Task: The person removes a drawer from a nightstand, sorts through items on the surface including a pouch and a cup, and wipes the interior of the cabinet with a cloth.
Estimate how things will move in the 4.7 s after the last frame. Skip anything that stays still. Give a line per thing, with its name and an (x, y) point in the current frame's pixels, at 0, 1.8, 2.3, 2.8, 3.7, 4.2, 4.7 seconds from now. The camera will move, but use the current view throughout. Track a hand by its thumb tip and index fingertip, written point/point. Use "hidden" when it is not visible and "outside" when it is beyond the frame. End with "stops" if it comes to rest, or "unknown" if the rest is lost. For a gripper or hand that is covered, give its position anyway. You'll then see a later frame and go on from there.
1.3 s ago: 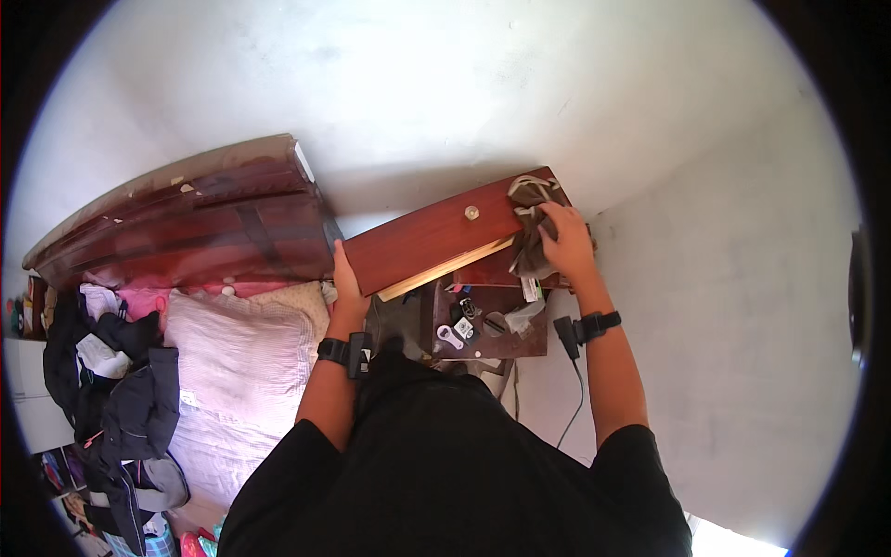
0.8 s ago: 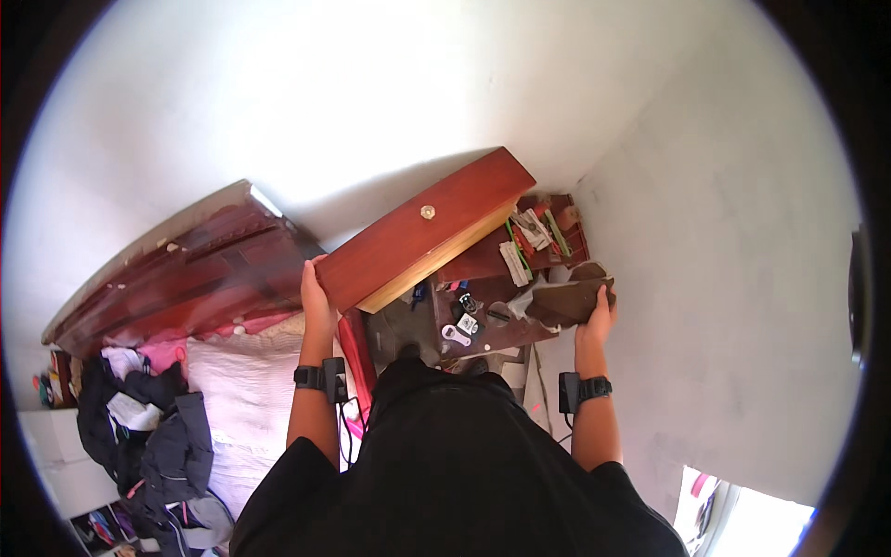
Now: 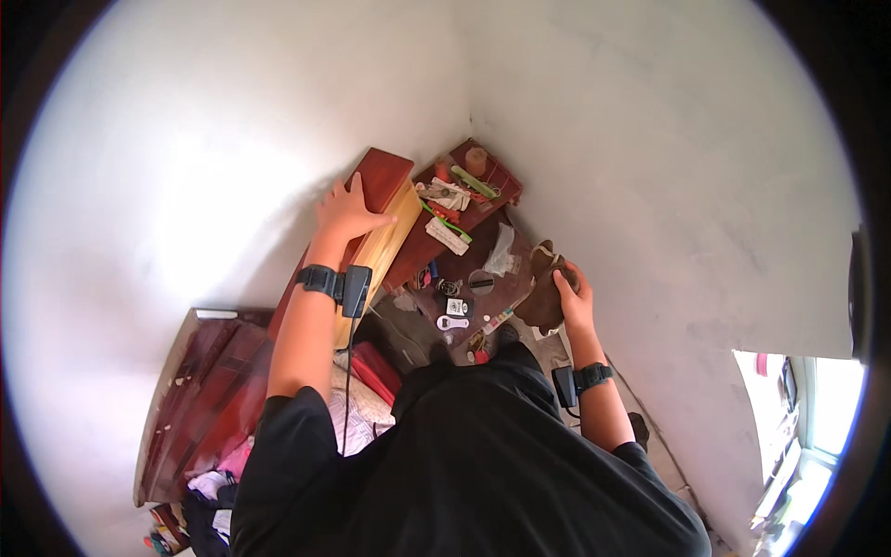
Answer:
wooden drawer with red front: (365, 244) (368, 223) (335, 246) (386, 202) (304, 234) (274, 336) (260, 402)
brown cloth with pale trim: (544, 290) (523, 214) (392, 233) (317, 271) (565, 320) (521, 307) (470, 280)
left hand: (389, 221)/(353, 168) (354, 286)/(280, 257) (356, 283)/(278, 251) (351, 287)/(312, 248) (292, 284)/(230, 269) (255, 406)/(233, 387) (270, 449)/(235, 451)
right hand: (557, 269)/(560, 259) (549, 196)/(544, 166) (357, 241)/(326, 193) (318, 321)/(278, 296) (580, 302)/(584, 295) (530, 274)/(533, 264) (455, 254)/(459, 241)

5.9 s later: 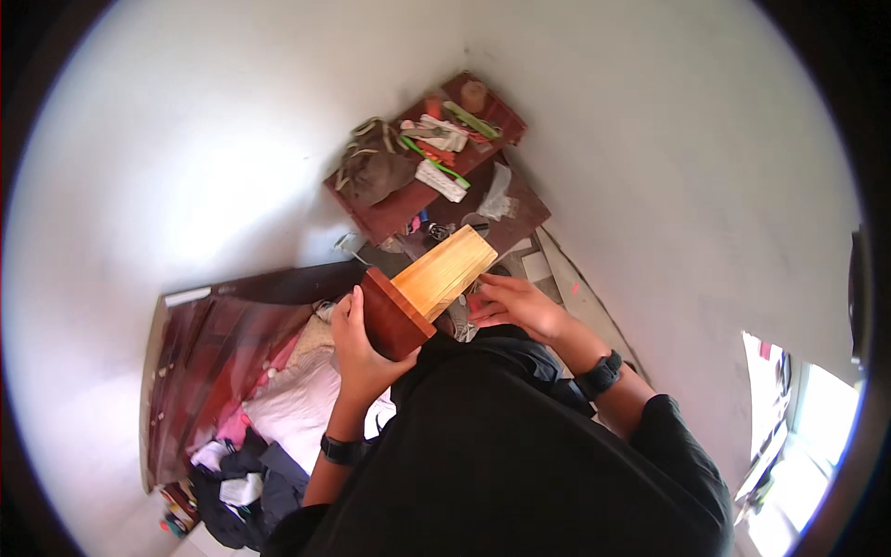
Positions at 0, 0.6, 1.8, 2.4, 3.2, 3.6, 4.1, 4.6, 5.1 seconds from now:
wooden drawer with red front: (432, 283) (547, 280) (532, 253) (492, 233) (483, 219) (482, 219) (473, 219) (471, 211) (460, 214)
left hand: (410, 343)/(354, 284) (497, 319)/(517, 245) (475, 302)/(477, 280) (474, 293)/(475, 282) (487, 268)/(485, 255) (491, 272)/(487, 260) (488, 269)/(488, 253) (468, 248)/(468, 235) (450, 262)/(441, 243)
right hand: (485, 279)/(471, 283) (579, 262)/(549, 274) (587, 278)/(581, 262) (557, 216)/(543, 195) (560, 190)/(576, 194) (552, 196)/(555, 193) (554, 193)/(551, 191) (539, 171)/(533, 172) (484, 179)/(497, 153)

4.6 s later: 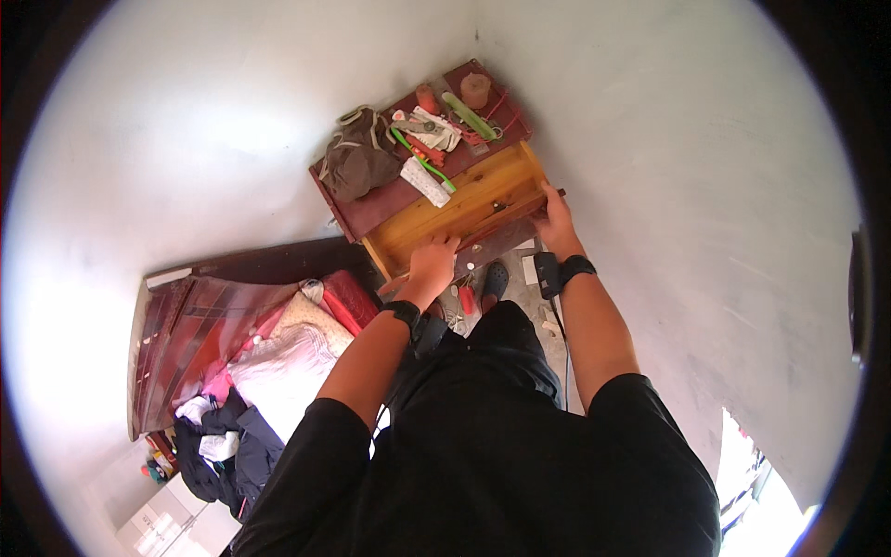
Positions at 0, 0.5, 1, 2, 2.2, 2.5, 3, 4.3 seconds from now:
wooden drawer with red front: (459, 213) (420, 224) (418, 205) stops
flat white packet: (425, 182) (425, 182) (425, 205) (381, 222) stops
bright green toothbrush: (423, 162) (423, 162) (403, 172) (388, 251) stops
bunch of white sachets: (427, 130) (427, 130) (427, 130) (418, 125) (417, 122) (412, 124) (403, 129) (425, 224)
small orange lighter: (426, 150) (426, 150) (426, 150) (426, 150) (426, 150) (426, 150) (426, 150) (405, 171)
left hand: (450, 253)/(452, 238) (428, 266)/(422, 244) (364, 285)/(368, 282) (351, 330)/(358, 327) (353, 348)/(359, 345) (354, 362)/(360, 356) (355, 357)/(361, 352) (404, 268)/(405, 257)
right hand: (540, 178)/(535, 178) (472, 184)/(490, 157) (457, 204)/(455, 184) (426, 142)/(444, 110) (421, 136)/(446, 103) (415, 136)/(438, 121) (420, 142)/(431, 132) (423, 188)/(411, 168)

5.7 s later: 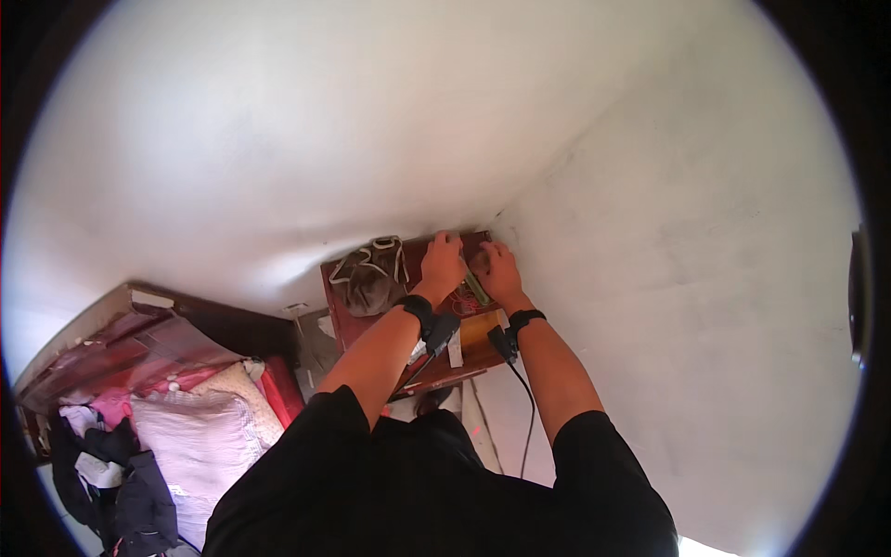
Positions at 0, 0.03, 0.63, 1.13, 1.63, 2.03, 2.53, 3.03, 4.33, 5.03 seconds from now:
orange thread spool: hidden hidden (458, 358) (430, 360) stops
brown twine roll: (480, 262) (477, 261) (487, 341) hidden hidden hidden hidden hidden (494, 327) (494, 327)
light green comb: (473, 285) (473, 285) (473, 285) (473, 285) (462, 273) (456, 299) (445, 344) (414, 353) stops
clear plastic ruler: (454, 260) (454, 260) (454, 260) (454, 260) (457, 255) (458, 273) (487, 318) (467, 337) (463, 352) (453, 347)
left hand: (456, 258)/(454, 235) (452, 258)/(451, 239) (443, 350)/(440, 340) (449, 326)/(450, 319) (443, 313)/(444, 284) (442, 335)/(448, 319) (429, 341)/(430, 333) (420, 357)/(418, 351) (412, 350)/(414, 346) (314, 374)/(320, 376)
right hand: (485, 265)/(488, 242) (480, 264)/(482, 242) (480, 340)/(491, 327) (478, 303)/(485, 289) (459, 297)/(461, 275) (457, 321)/(457, 301) (456, 344)/(459, 331) (483, 331)/(488, 314) (466, 348)/(462, 344) (473, 353)/(479, 337)

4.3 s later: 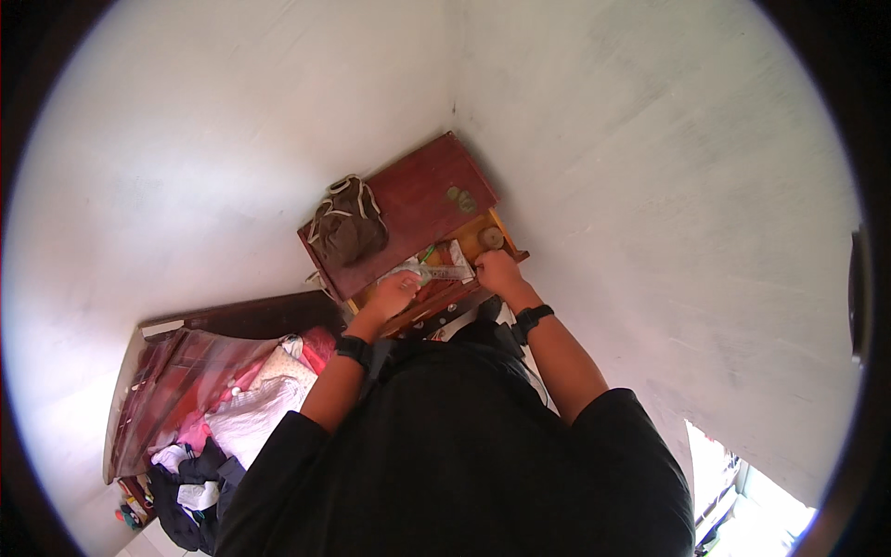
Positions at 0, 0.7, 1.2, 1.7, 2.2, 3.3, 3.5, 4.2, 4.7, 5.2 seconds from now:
clear plastic ruler: (444, 273) (427, 267) stops
left hand: (414, 284)/(418, 279) (336, 337)/(343, 336) (354, 344)/(354, 336) (368, 342)/(372, 336) (373, 347)/(370, 336) (361, 329)/(364, 325) (366, 328)/(376, 325) (346, 324)/(361, 319) (356, 320)/(364, 318) (350, 325)/(360, 321)
right hand: (474, 265)/(470, 261) (479, 268)/(481, 249) (466, 249)/(460, 241) (477, 272)/(478, 254) (508, 277)/(514, 259) (466, 244)/(497, 232) (474, 239)/(505, 239) (479, 240)/(484, 240) (479, 243)/(484, 251) (473, 236)/(480, 247)

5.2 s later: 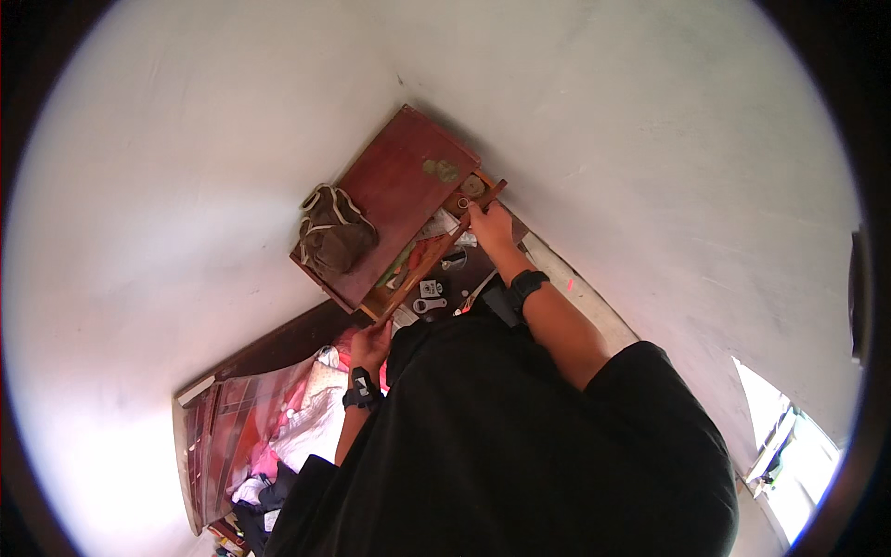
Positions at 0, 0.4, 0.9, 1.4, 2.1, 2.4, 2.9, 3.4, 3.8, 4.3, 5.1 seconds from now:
wooden drawer with red front: (432, 251) (426, 248) (426, 255) (427, 255) (432, 256) (430, 257) (411, 245) (407, 253) stops
brown twine roll: (473, 185) (473, 185) (473, 185) (473, 185) (463, 209) (468, 202) hidden hidden hidden hidden hidden
left hand: (373, 320)/(382, 313) (367, 312)/(378, 306) (373, 317)/(382, 313) (379, 318)/(382, 322) (388, 320)/(391, 323) (382, 321)/(393, 320) (365, 311)/(373, 300) (369, 318)/(375, 309) (351, 322)/(357, 320) (323, 294)/(324, 280) (416, 367)/(419, 361)
right hand: (470, 198)/(480, 207) (480, 175)/(484, 190) (474, 179)/(497, 181) (486, 184)/(497, 175) (468, 221)/(460, 207) (502, 192)/(507, 190) (481, 176)/(479, 170) (462, 229)/(464, 209) (494, 250)/(495, 241) (554, 302)/(549, 288) (584, 327)/(581, 328)

